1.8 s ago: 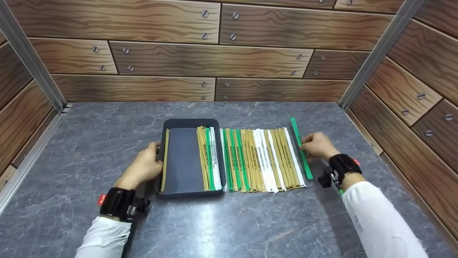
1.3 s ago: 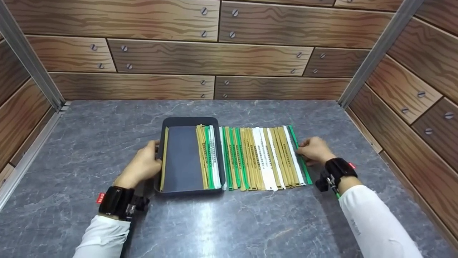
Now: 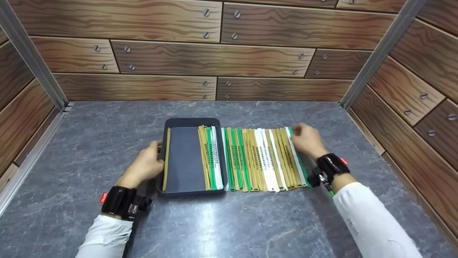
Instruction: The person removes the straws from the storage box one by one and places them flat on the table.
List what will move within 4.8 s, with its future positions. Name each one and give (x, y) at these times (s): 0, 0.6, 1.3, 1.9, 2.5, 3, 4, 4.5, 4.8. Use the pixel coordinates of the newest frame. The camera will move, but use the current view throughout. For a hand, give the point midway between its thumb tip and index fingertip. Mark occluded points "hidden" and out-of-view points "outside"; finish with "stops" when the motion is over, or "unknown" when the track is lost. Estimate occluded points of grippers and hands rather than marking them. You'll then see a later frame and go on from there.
brown paper-wrapped straw: (167, 159) (167, 159) (168, 160) (180, 157) (208, 132) (280, 135) (303, 153) stops
right hand: (296, 136) (209, 138) (176, 161) (190, 162) (215, 135) (285, 137) (309, 154) stops

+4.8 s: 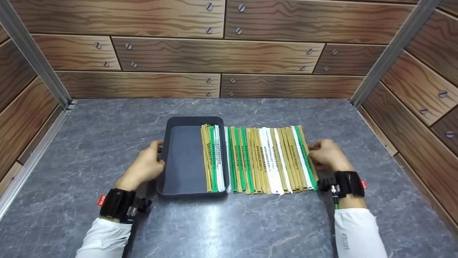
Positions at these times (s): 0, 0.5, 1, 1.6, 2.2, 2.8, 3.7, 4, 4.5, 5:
brown paper-wrapped straw: hidden hidden (207, 160) (206, 158) (205, 146) (270, 129) (316, 156) stops
right hand: (314, 153) (270, 133) (216, 143) (211, 150) (214, 143) (269, 122) (316, 149) (315, 149) (316, 145) (261, 124)

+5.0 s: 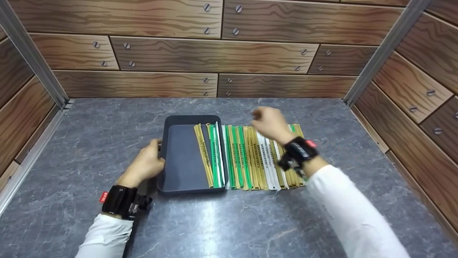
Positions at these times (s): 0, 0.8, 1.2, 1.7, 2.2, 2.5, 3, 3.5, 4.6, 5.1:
brown paper-wrapped straw: (203, 156) (201, 161) (200, 155) (239, 111) (313, 139) (317, 150) (313, 152) stops
right hand: (258, 122) (209, 149) (209, 151) (243, 112) (313, 135) (318, 145) (315, 148) (313, 149) (216, 142) (210, 149)

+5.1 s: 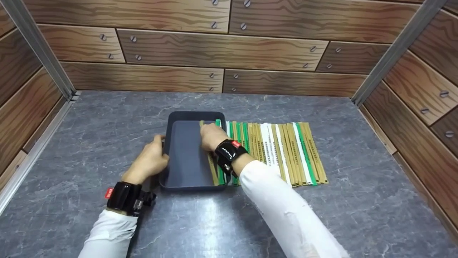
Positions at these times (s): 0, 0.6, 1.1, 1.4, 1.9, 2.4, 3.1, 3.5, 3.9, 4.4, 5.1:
brown paper-wrapped straw: (209, 153) (208, 145) (260, 118) (309, 132) (323, 145) (321, 151) stops
right hand: (214, 145) (214, 144) (262, 116) (309, 125) (326, 142) (324, 147) (325, 149) (303, 129) (231, 128) (213, 142) (213, 145)

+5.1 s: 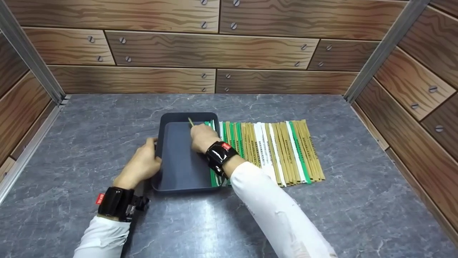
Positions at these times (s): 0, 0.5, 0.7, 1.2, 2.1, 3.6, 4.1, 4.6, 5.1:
brown paper-wrapped straw: (204, 149) (212, 125) (241, 117) (317, 131) (319, 150) stops
green paper-wrapped straw: (208, 153) (208, 153) (208, 153) (208, 153) (208, 153) (208, 153) (206, 154) (203, 151) (204, 128)
right hand: (206, 146) (216, 120) (244, 114) (317, 126) (321, 145) (216, 135) (210, 145) (207, 148) (211, 123)

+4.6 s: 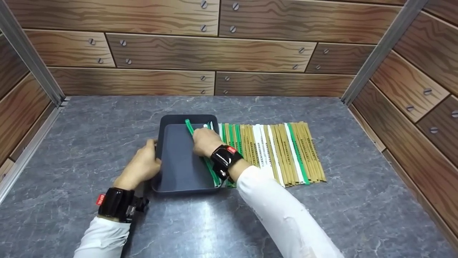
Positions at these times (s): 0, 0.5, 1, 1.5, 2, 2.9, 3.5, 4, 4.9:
green paper-wrapped straw: (203, 152) (204, 130) (291, 133) (322, 147) (319, 151) stops
white paper-wrapped straw: (210, 156) (210, 156) (210, 156) (210, 156) (210, 156) (210, 156) (210, 156) (207, 158) (196, 145)
right hand: (207, 150) (210, 125) (293, 124) (325, 143) (321, 148) (314, 131) (224, 133) (209, 145) (200, 140)

